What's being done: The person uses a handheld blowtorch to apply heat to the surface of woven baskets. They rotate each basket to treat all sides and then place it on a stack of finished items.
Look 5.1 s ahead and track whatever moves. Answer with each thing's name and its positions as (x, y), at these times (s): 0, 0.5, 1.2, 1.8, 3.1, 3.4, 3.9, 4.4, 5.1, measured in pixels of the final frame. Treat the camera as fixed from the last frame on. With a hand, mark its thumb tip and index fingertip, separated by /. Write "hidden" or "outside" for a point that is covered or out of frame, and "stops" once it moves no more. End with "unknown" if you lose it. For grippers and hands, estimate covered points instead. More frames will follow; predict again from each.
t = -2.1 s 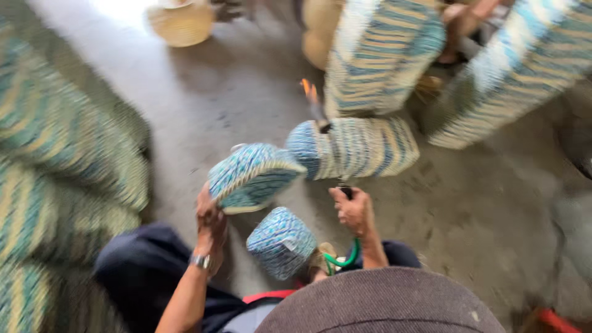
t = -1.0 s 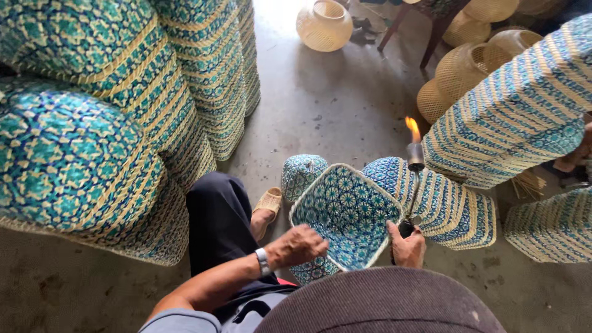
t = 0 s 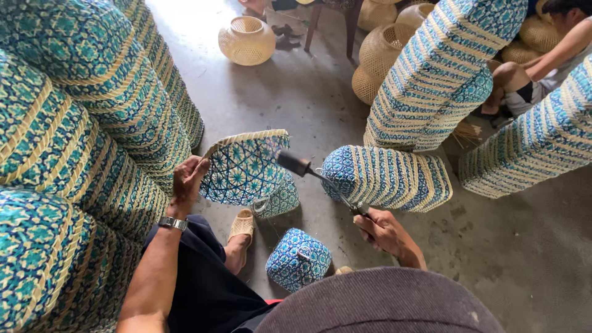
handheld gas blowtorch: (333, 188) (337, 178) (348, 177) (343, 184) (336, 196) (351, 178) (333, 177) (330, 186) (323, 195)
blue patterned woven basket: (245, 168) (240, 168) (234, 155) (235, 133) (235, 145) (243, 157) (253, 166) (260, 166) (243, 158)
left hand: (208, 161)/(209, 166) (220, 165)/(207, 156) (183, 154)/(196, 151) (193, 153)/(219, 144) (182, 142)/(192, 147) (195, 145)/(198, 160) (231, 156)/(226, 169) (232, 167)/(243, 169) (231, 169)/(237, 165)
right hand: (357, 214)/(363, 226) (358, 205)/(363, 217) (373, 208)/(379, 221) (363, 215)/(365, 224) (357, 218)/(359, 228) (370, 204)/(372, 217) (354, 203)/(358, 214) (353, 210)/(356, 219) (347, 222)/(345, 225)

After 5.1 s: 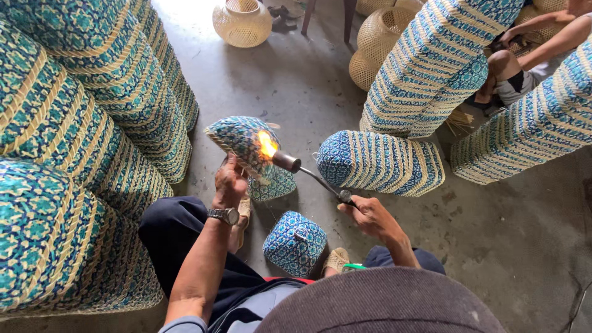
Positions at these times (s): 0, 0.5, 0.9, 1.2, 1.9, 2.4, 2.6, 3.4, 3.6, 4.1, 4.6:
handheld gas blowtorch: (323, 182) (318, 174) (340, 177) (343, 167) (346, 164) (352, 141) (329, 136) (358, 161) (361, 156) (355, 154) (295, 196)
blue patterned woven basket: (242, 145) (246, 150) (247, 142) (257, 147) (243, 109) (260, 131) (277, 140) (295, 167) (295, 175) (302, 210) (280, 176)
left hand: (230, 156)/(236, 151) (221, 158)/(229, 150) (207, 145)/(217, 140) (227, 146)/(232, 140) (244, 161)/(248, 155) (252, 183)/(256, 176) (266, 189)/(270, 185) (304, 216)/(311, 198) (313, 212)/(307, 192) (267, 201)/(275, 195) (256, 197)/(259, 188)
right hand: (346, 209)/(344, 212) (339, 201)/(343, 208) (362, 200)/(365, 212) (368, 194)/(370, 206) (362, 190)/(369, 199) (367, 167)/(370, 171) (346, 160)/(349, 162) (335, 188)/(340, 199) (345, 184)/(347, 191) (351, 188)/(357, 195) (314, 220)/(315, 222)

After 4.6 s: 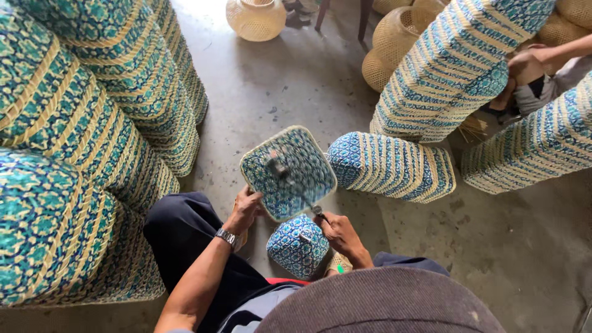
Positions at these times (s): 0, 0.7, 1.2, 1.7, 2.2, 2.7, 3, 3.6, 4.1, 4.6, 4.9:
handheld gas blowtorch: (302, 194) (313, 176) (301, 182) (291, 193) (305, 194) (303, 185) (313, 192) (336, 168) (340, 168) (329, 173) (301, 177)
blue patterned woven basket: (288, 173) (277, 177) (271, 155) (259, 152) (241, 144) (242, 142) (236, 135) (249, 128) (261, 139) (271, 149) (295, 161)
left hand: (262, 193)/(265, 183) (258, 193)/(255, 185) (261, 196)/(257, 189) (260, 193)/(255, 189) (248, 182)/(246, 181) (253, 186)/(248, 185) (239, 175)/(238, 169) (231, 161)/(231, 155) (235, 157)/(234, 152) (244, 159)/(243, 154) (260, 161)/(263, 163)
right hand: (320, 219)/(320, 222) (325, 204)/(329, 210) (313, 207)/(316, 210) (311, 210)/(312, 212) (324, 220)/(321, 221) (320, 215)/(318, 216) (329, 219)/(329, 222) (349, 198)/(353, 212) (353, 198)/(354, 214) (343, 197)/(345, 210) (322, 199)/(323, 206)

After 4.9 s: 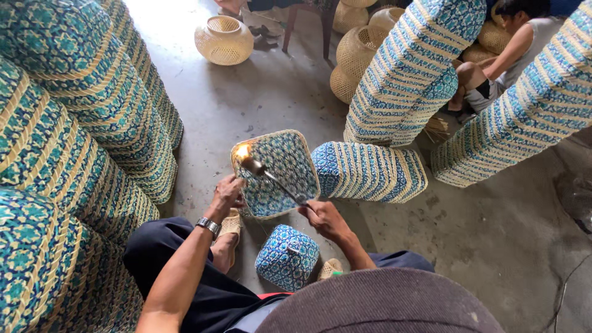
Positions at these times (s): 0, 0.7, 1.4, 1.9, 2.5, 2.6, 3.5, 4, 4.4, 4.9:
handheld gas blowtorch: (282, 188) (320, 185) (326, 183) (338, 161) (347, 163) (344, 162) (326, 185) (325, 191) (328, 182) (309, 207)
blue patterned woven basket: (276, 174) (245, 175) (229, 157) (256, 172) (290, 202) (289, 203) (247, 177) (228, 146) (241, 155) (229, 158)
left hand: (242, 178)/(245, 179) (212, 163)/(211, 158) (197, 169)/(196, 176) (238, 198)/(242, 201) (275, 234)/(257, 215) (283, 244)/(278, 222) (217, 185)/(220, 179) (202, 164)/(209, 163) (211, 169)/(218, 171) (211, 163)/(217, 158)
right hand: (304, 206)/(306, 213) (340, 214)/(335, 222) (351, 212)/(345, 221) (335, 199)/(337, 201) (333, 191)/(340, 198) (333, 191)/(339, 197) (344, 211)/(348, 222) (345, 213)/(348, 224) (344, 209)/(347, 222) (332, 224)/(336, 234)

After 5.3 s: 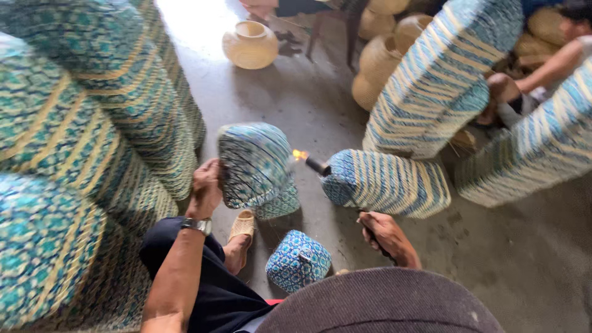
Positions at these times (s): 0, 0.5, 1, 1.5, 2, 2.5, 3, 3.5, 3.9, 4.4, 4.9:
handheld gas blowtorch: (347, 193) (363, 167) (349, 162) (347, 164) (343, 170) (335, 171) (340, 179) (316, 197) (318, 196) (331, 197) (335, 194)
blue patterned woven basket: (254, 166) (247, 158) (216, 183) (214, 191) (216, 186) stops
green patterned woven basket: (278, 199) (278, 199) (278, 199) (278, 199) (278, 199) (267, 141) (274, 137) (253, 144) (247, 144) (246, 136) (258, 151)
left hand: (217, 161)/(225, 160) (223, 165)/(222, 163) (209, 184)/(197, 194) (228, 188)/(206, 193) (253, 184)/(244, 179) (285, 181)/(279, 175) (256, 181)/(253, 178) (222, 169)/(218, 165) (215, 168)/(216, 164) (203, 156)/(203, 147) (207, 156)/(210, 149)
right hand: (362, 215)/(359, 227) (374, 196)/(370, 203) (361, 189)/(359, 195) (349, 188)/(350, 193) (347, 194)/(350, 197) (344, 201)/(347, 204) (350, 203)/(350, 212) (336, 219)/(335, 226) (337, 221)/(338, 234) (352, 222)/(345, 234) (353, 215)/(348, 227)

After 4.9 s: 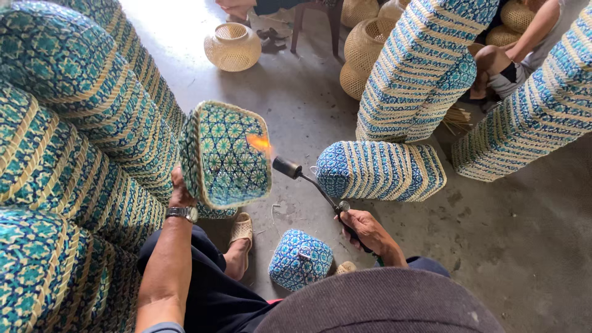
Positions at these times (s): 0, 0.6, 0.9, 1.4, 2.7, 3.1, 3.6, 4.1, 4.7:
handheld gas blowtorch: (324, 192) (334, 181) (334, 181) (325, 184) (315, 196) (312, 174) (345, 169) (338, 165) (296, 196)
green patterned woven basket: (227, 155) (239, 178) (235, 179) (229, 181) (229, 152) (253, 187) (293, 200) (293, 207) (271, 191)
left hand: (196, 165)/(199, 159) (206, 155)/(210, 148) (205, 152)/(212, 149) (201, 156)/(208, 154) (196, 165)/(199, 159) (241, 206)/(252, 200) (254, 211)/(272, 208) (254, 215)/(263, 212) (250, 222)/(256, 217)
right hand: (343, 212)/(339, 224) (355, 199)/(350, 212) (354, 201)/(354, 215) (353, 206)/(356, 223) (342, 210)/(345, 220) (335, 203)/(334, 208) (338, 207)/(344, 212) (341, 199)/(350, 202) (305, 223)/(310, 225)

